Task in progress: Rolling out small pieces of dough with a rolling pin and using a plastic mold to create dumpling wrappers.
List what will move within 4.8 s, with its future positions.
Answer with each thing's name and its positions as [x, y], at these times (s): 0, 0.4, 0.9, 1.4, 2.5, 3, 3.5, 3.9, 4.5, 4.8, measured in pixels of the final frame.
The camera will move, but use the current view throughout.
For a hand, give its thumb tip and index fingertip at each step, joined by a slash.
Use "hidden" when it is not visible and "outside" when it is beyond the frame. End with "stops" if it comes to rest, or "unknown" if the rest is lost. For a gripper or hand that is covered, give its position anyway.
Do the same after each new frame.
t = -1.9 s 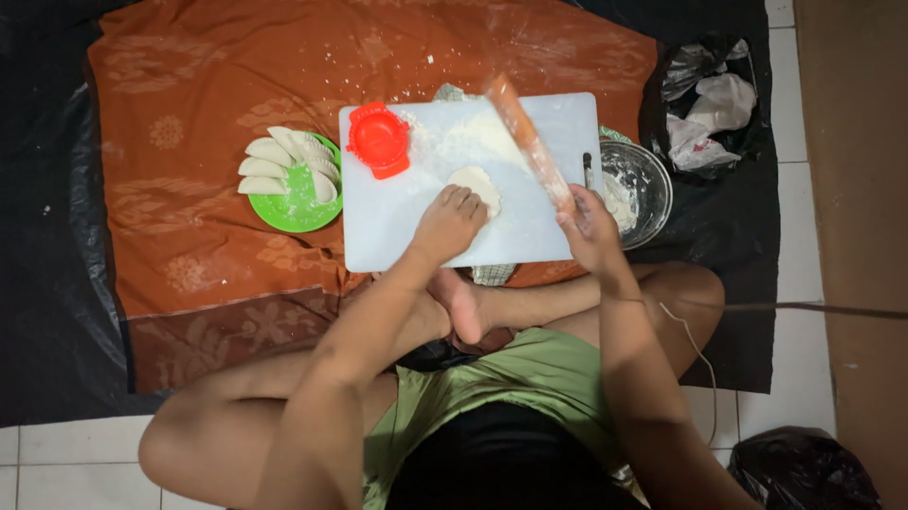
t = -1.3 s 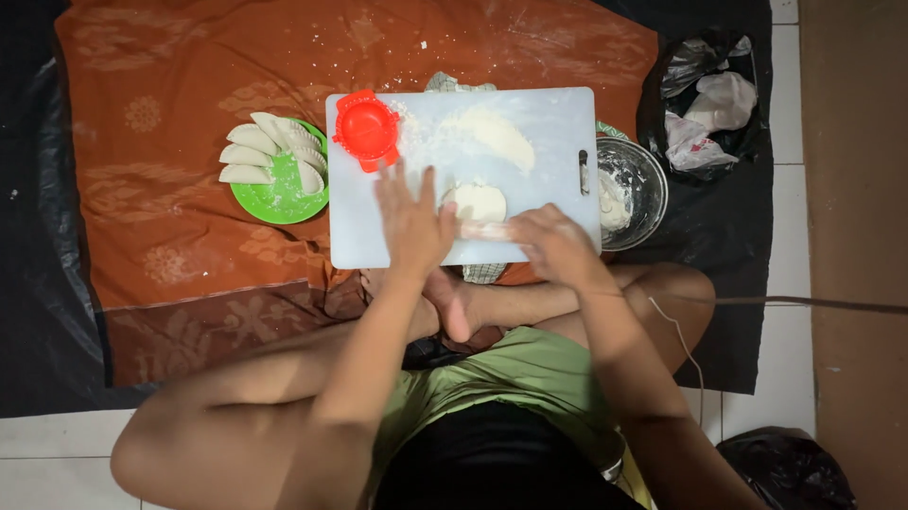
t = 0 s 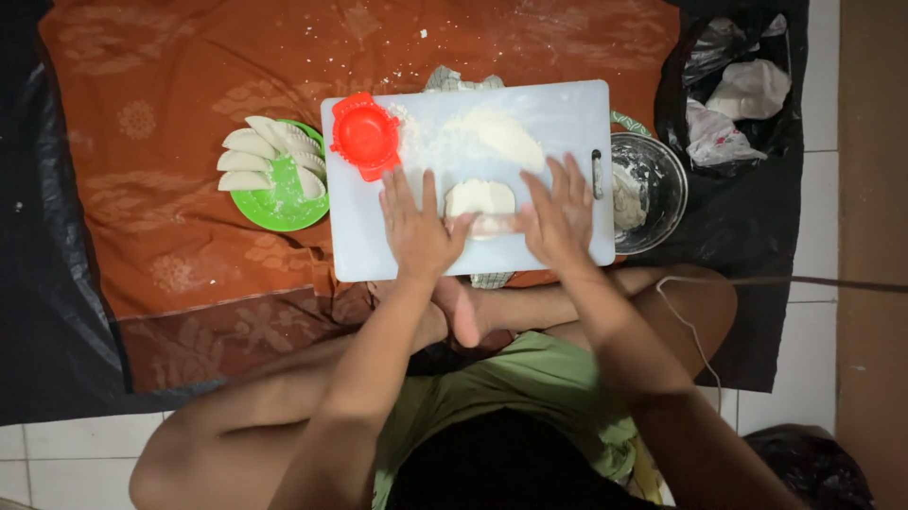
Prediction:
wooden rolling pin: [490, 224] [490, 194] [498, 187] [488, 236] [593, 190] [509, 223] [515, 228] [521, 186] [518, 224] [568, 156]
piece of white dough: [480, 208] [480, 208] [480, 208] [480, 208] [510, 225] [498, 227] [498, 227] [498, 227] [498, 227] [498, 198]
left hand: [475, 216]/[430, 172] [463, 170]/[418, 125] [469, 152]/[435, 108] [484, 252]/[449, 210] [478, 222]/[478, 205] [487, 203]/[457, 167] [478, 215]/[451, 180] [489, 121]/[460, 87] [490, 241]/[478, 205] [502, 236]/[504, 206]
right hand: [524, 202]/[522, 176] [519, 148]/[517, 117] [526, 135]/[524, 95] [530, 247]/[529, 210] [614, 252]/[628, 219] [534, 212]/[537, 166] [563, 214]/[570, 169] [554, 127]/[566, 91] [553, 240]/[549, 218] [596, 208]/[614, 177]

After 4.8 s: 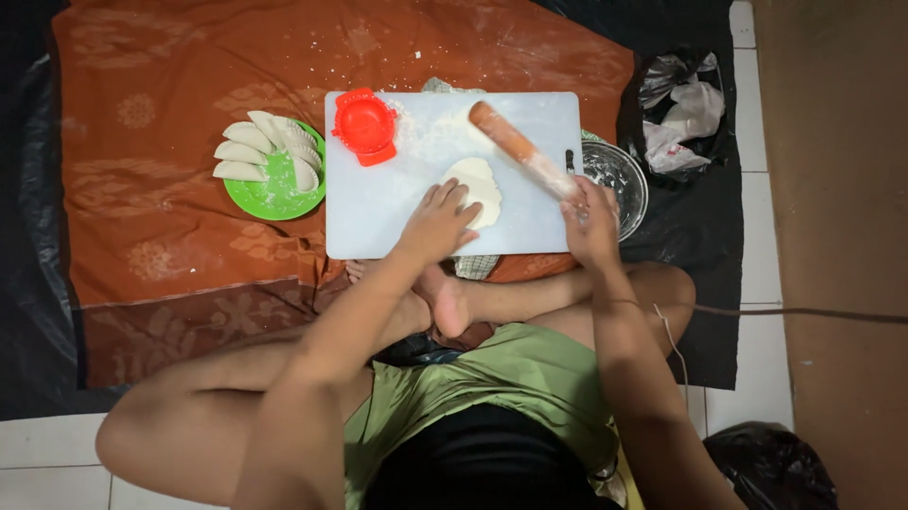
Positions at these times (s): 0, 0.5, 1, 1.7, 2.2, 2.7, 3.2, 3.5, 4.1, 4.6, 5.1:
wooden rolling pin: [533, 160] [582, 152] [503, 228] [491, 204] [483, 191] [479, 181] [486, 230] [484, 226] [486, 183] [488, 186] [486, 208]
piece of white dough: [471, 193] [496, 184] [482, 197] stops
left hand: [475, 234]/[477, 206] [477, 175]/[492, 163] [461, 211]/[448, 189] [472, 170]/[447, 141] [454, 141]/[428, 108] [455, 127]/[426, 96] [469, 234]/[441, 196] [462, 224]/[426, 187] [462, 145]/[429, 118] [470, 167]/[436, 132] [468, 203]/[438, 172]
right hand: [560, 207]/[574, 179] [591, 210]/[610, 186] [543, 243]/[535, 230] [520, 172]/[529, 140] [508, 136]/[517, 107] [508, 126]/[515, 93] [513, 240]/[517, 205] [510, 233]/[513, 206] [509, 149]/[518, 127] [504, 154]/[516, 131] [512, 198]/[520, 174]

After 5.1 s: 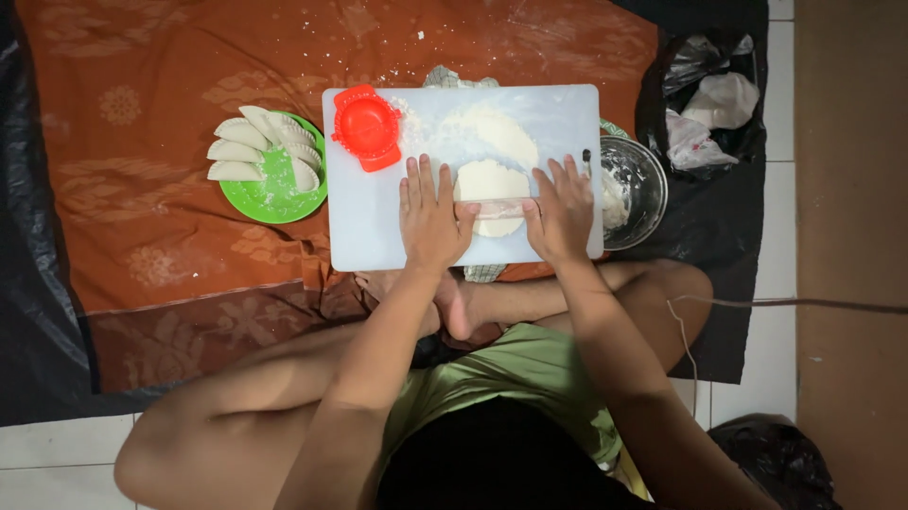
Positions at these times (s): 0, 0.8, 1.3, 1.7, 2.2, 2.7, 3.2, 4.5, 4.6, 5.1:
wooden rolling pin: [497, 208] [498, 232] [496, 234] [495, 228] [498, 185] [492, 159] [492, 169] [513, 119] [517, 133] [517, 133]
piece of white dough: [491, 197] [491, 197] [491, 197] [491, 197] [491, 197] [491, 197] [491, 197] [499, 179] [496, 177] [529, 193]
left hand: [478, 203]/[445, 167] [476, 230]/[449, 192] [476, 230]/[449, 194] [476, 227]/[449, 192] [482, 158]/[452, 129] [486, 145]/[451, 108] [477, 153]/[439, 111] [487, 173]/[460, 144] [477, 163]/[458, 151] [519, 184]/[518, 177]
right hand: [525, 198]/[534, 171] [528, 220]/[541, 189] [528, 219]/[542, 185] [526, 216]/[542, 183] [523, 142]/[529, 120] [529, 125]/[538, 89] [522, 153]/[544, 110] [535, 155]/[546, 133] [532, 175]/[543, 160] [588, 181]/[561, 174]

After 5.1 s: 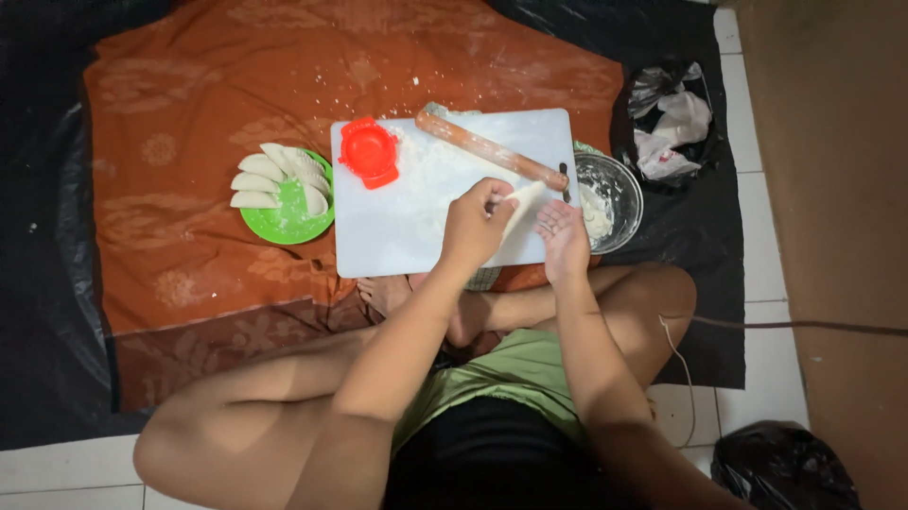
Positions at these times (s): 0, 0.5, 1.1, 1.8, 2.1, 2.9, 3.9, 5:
piece of white dough: [521, 210] [521, 236] [567, 220] [502, 216] [494, 201] [497, 198] [488, 228] [491, 232]
red plastic dumpling mold: [369, 152] [379, 146] [497, 205] [492, 205] [491, 204] [488, 208] [482, 228] [488, 226]
left hand: [512, 202]/[511, 196] [411, 173]/[393, 151] [509, 220]/[505, 206] [495, 214]/[483, 198] [471, 197]/[465, 187] [454, 200]/[447, 197] [478, 233]/[466, 213] [488, 218]/[481, 214]
right hand: [579, 207]/[554, 202] [588, 221]/[534, 206] [625, 207]/[585, 186] [527, 220]/[547, 200] [516, 211]/[533, 197] [478, 235]/[484, 206] [495, 221]/[505, 210] [494, 216]/[508, 214]

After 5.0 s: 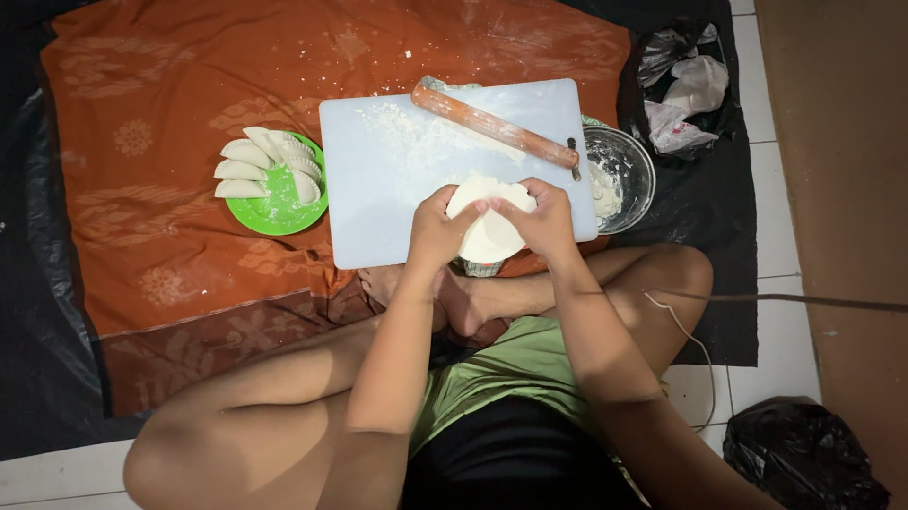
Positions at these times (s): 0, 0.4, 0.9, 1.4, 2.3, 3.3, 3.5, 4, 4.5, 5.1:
piece of white dough: [490, 217] [488, 209] [487, 201] [484, 204] [479, 214] [481, 214] [488, 216] [484, 216] [490, 207] [495, 199]
left hand: [486, 203]/[478, 199] [478, 194]/[468, 186] [474, 211]/[459, 183] [475, 221]/[459, 187] [469, 197]/[461, 198] [466, 213]/[455, 199] [473, 207]/[466, 199] [477, 202]/[469, 193] [486, 225]/[463, 193] [467, 215]/[462, 180]
right hand: [492, 200]/[506, 196] [496, 202]/[509, 181] [490, 219]/[508, 180] [496, 222]/[517, 176] [489, 226]/[507, 162] [493, 216]/[511, 175] [500, 206]/[520, 165] [500, 223]/[515, 167] [498, 231]/[521, 167] [520, 203]/[529, 159]

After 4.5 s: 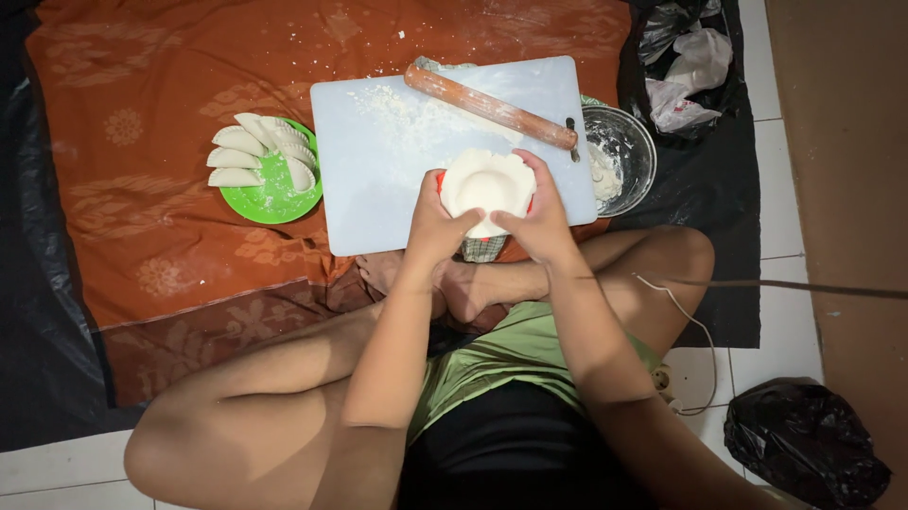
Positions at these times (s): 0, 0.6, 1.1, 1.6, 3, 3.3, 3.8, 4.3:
piece of white dough: [487, 191] [491, 183] [511, 211] [503, 214] hidden [465, 162] [436, 163] [247, 161]
red plastic dumpling mold: [485, 194] [491, 189] [503, 213] [495, 214] [464, 168] [473, 160] [462, 167] [441, 183]
left hand: [483, 210]/[459, 178] [463, 200]/[458, 164] [523, 224]/[506, 201] [515, 221]/[501, 203] [449, 157]/[440, 135] [451, 167]/[407, 131] [447, 169]/[430, 149] [263, 155]/[246, 153]
right hand: [495, 216]/[518, 150] [518, 187]/[526, 141] [573, 163]/[522, 193] [566, 165]/[523, 197] [490, 178]/[493, 174] [495, 171]/[500, 178] [477, 178]/[482, 180] [473, 183]/[475, 186]

